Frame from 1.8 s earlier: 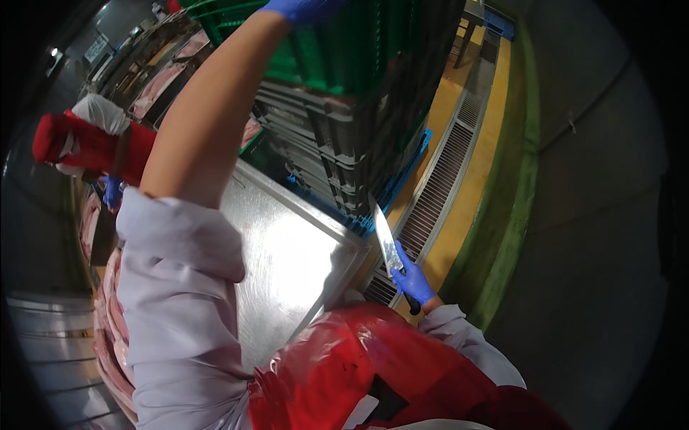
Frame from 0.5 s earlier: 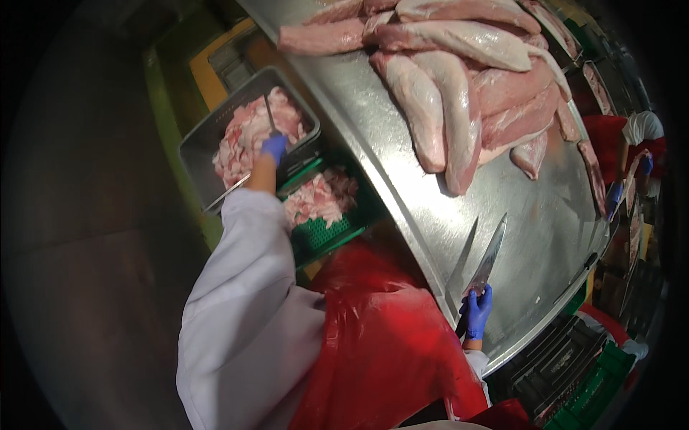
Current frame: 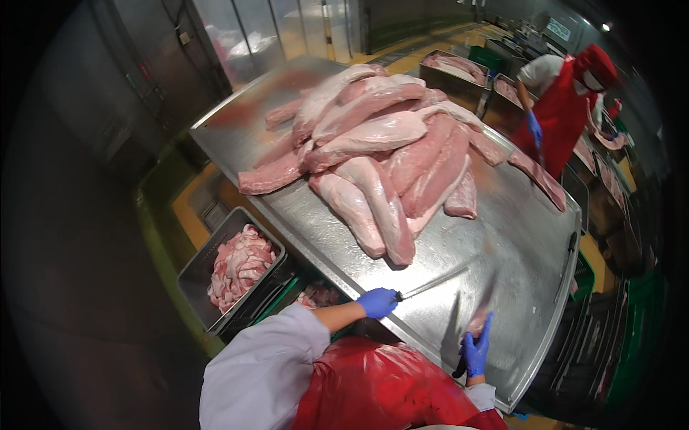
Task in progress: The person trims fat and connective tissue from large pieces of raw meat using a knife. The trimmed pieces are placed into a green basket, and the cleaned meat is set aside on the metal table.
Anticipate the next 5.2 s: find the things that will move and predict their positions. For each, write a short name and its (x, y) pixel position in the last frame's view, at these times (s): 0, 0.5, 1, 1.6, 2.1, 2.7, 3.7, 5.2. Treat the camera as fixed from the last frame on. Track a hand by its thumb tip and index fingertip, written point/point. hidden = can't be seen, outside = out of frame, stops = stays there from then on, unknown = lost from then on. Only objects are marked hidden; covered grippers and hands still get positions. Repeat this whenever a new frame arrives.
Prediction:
large knife with black handle: (478, 320) (464, 318) (429, 323) (500, 332) (477, 338) (493, 323) (496, 385) (494, 337)
honing steel with black handle: (415, 291) (445, 335) (465, 332) (468, 335) (429, 322) (299, 214) (328, 218) (328, 218)
pork loin with fat cap: (383, 204) (383, 204) (383, 204) (383, 204) (383, 204) (383, 204) (419, 281) (467, 300)
left hand: (397, 305)/(393, 300) (423, 344)/(417, 339) (443, 356)/(436, 370) (426, 354)/(427, 344) (414, 333)/(408, 325) (307, 231)/(301, 230) (439, 317)/(451, 309) (460, 303)/(471, 284)
right hand: (468, 335)/(490, 316) (463, 325)/(478, 304) (460, 342)/(460, 325) (500, 355)/(499, 357) (481, 354)/(475, 364) (488, 337)/(483, 343) (485, 392)/(479, 394) (484, 349)/(502, 337)

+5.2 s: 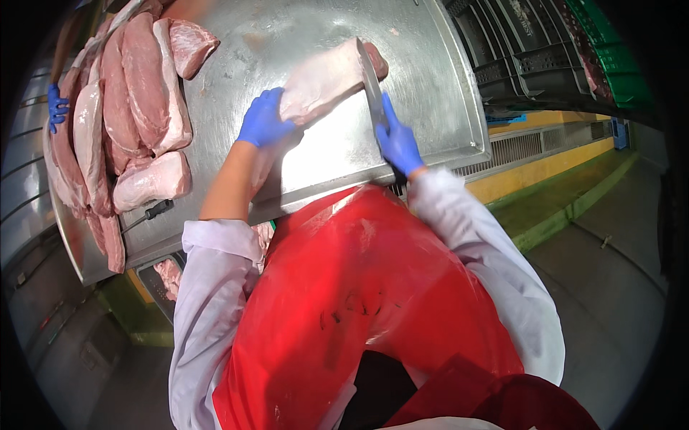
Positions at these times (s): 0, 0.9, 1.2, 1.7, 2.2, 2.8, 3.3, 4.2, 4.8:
large knife with black handle: (375, 102) (433, 97) (398, 66) (350, 87) (315, 54) (321, 123) (284, 131) (267, 171) (238, 193)
pork loin with fat cap: (305, 99) (299, 98) (297, 93) (279, 102) stops
long strip of pork fat: hidden hidden hidden hidden hidden (296, 64) (280, 88) (214, 217) (181, 361)
left hand: (290, 118)/(280, 89) (351, 84)/(330, 67) (333, 60)/(318, 66) (314, 65)/(306, 74) (294, 56)/(294, 61) (294, 41)/(293, 46) (295, 27)/(298, 27) (232, 66)/(243, 57) (95, 388)/(93, 380)
right hand: (379, 123)/(386, 93) (426, 120)/(445, 92) (391, 84)/(408, 56) (354, 100)/(347, 71) (338, 89)/(323, 59) (328, 134)/(315, 99) (284, 138)/(277, 104) (257, 176)/(252, 149) (235, 198)/(236, 169)

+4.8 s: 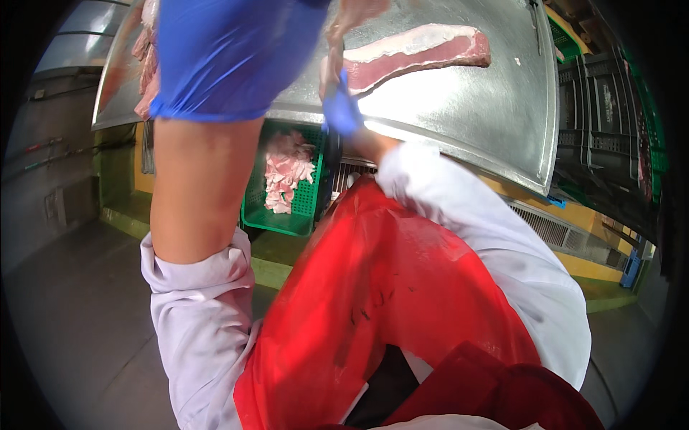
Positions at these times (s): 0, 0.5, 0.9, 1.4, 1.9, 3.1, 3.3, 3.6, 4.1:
large knife with black handle: (329, 97) (358, 79) (478, 46) (463, 62) (456, 71) (443, 40) (434, 63) (425, 76) (395, 47)
pork loin with fat cap: (401, 54) (401, 54) (390, 58) (401, 60) (393, 62) (381, 58) stops
long strip of pork fat: (340, 32) (156, 217) (225, 187) hidden hidden hidden hidden hidden hidden
right hand: (326, 98)/(341, 77) (354, 74)/(364, 42) (473, 46)/(475, 41) (463, 57)/(468, 46) (456, 69)/(462, 52) (445, 47)/(444, 31) (438, 68)/(435, 50) (428, 82)/(431, 56) (395, 59)/(402, 34)

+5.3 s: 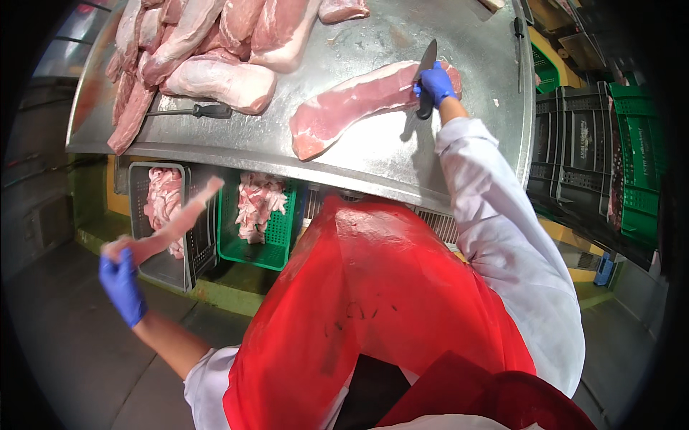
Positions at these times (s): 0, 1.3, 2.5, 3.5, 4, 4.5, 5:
large knife with black handle: (426, 75) (447, 106) (434, 117) (394, 122) (387, 166) (383, 144) (428, 152)
pork loin with fat cap: (366, 99) (401, 114) (401, 114) (401, 114) (401, 114) (401, 114) (406, 111)
pink strip of pork trimming: hidden hidden (396, 77) (430, 73) (350, 93) (194, 230) hidden
left hand: (123, 251)/(117, 243) (362, 94)/(349, 85) (412, 59)/(409, 63) (439, 22)/(443, 26) (327, 4)/(330, 12) (125, 240)/(124, 234) (384, 133)/(370, 105)
right hand: (418, 75)/(418, 66) (455, 111)/(452, 92) (442, 116)/(428, 91) (401, 137)/(396, 109) (395, 176)/(390, 142) (393, 160)/(387, 126) (435, 167)/(431, 133)

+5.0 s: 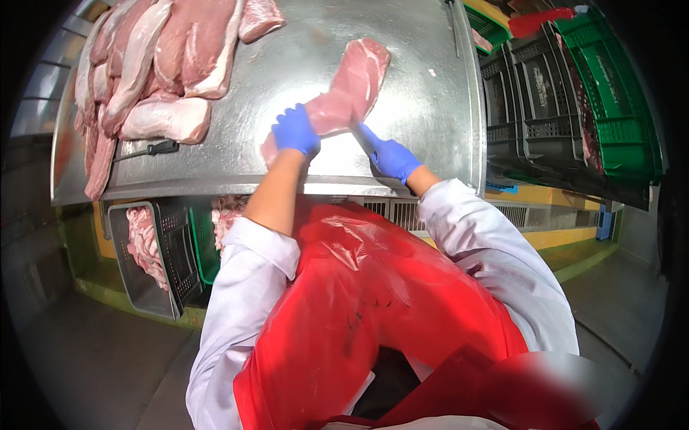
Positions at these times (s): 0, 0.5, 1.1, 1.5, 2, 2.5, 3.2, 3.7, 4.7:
large knife with black handle: (364, 140) (437, 169) (465, 194) (467, 190) (454, 179) (424, 133) (405, 150) (411, 144) (450, 137)
pork loin with fat cap: (334, 105) (406, 56) (343, 76) (442, 47) hidden hidden hidden hidden hidden
long pork loin: (210, 41) (210, 41) (210, 41) (210, 41) (210, 41) (209, 23) (223, 24) (293, 74) (345, 126)
left hand: (315, 133)/(297, 109) (405, 29)/(403, 12) (343, 99)/(320, 67) (440, 41)/(441, 41) (539, 76)/(534, 33) (217, 47)/(191, 41) (224, 39)/(222, 36) (306, 110)/(301, 104) (383, 138)/(375, 109)
right hand: (375, 153)/(362, 121) (439, 196)/(444, 164) (460, 213)/(474, 189) (458, 213)/(474, 191) (448, 201)/(462, 176) (426, 163)/(436, 133) (404, 178)/(417, 151) (412, 170)/(424, 141) (441, 149)/(460, 133)

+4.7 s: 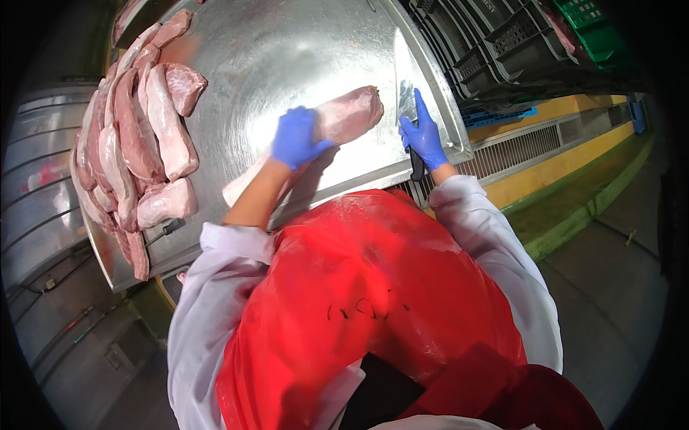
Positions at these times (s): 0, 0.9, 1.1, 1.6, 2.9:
large knife with black handle: (407, 102) (372, 102) (393, 145) (375, 131) (324, 127)
long strip of pork fat: hidden hidden hidden (333, 95) (295, 99)
left hand: (333, 141)/(313, 117) (351, 101)/(348, 98) (348, 98)/(346, 95) (335, 81)/(328, 83) (284, 54)/(285, 58)
right hand: (402, 121)/(417, 92) (382, 124)/(383, 91) (400, 160)/(395, 125) (377, 139)/(362, 107) (340, 137)/(316, 114)

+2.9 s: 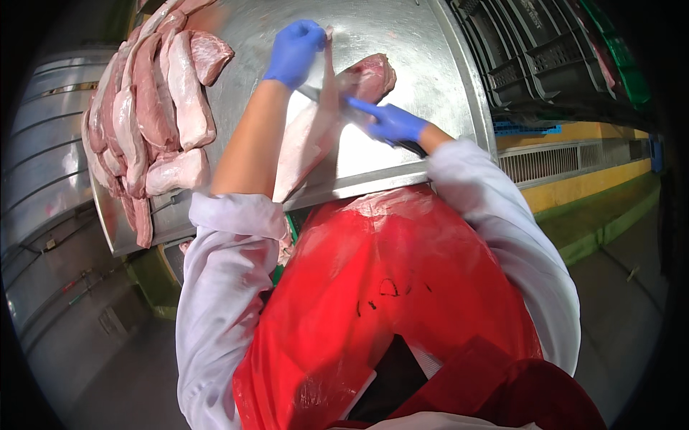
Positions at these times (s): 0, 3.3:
large knife with black handle: (353, 114) (296, 170)
long strip of pork fat: (327, 81) (145, 304)
left hand: (322, 32)/(323, 37) (92, 362)/(87, 358)
right hand: (368, 127)/(346, 100) (307, 186)/(297, 151)

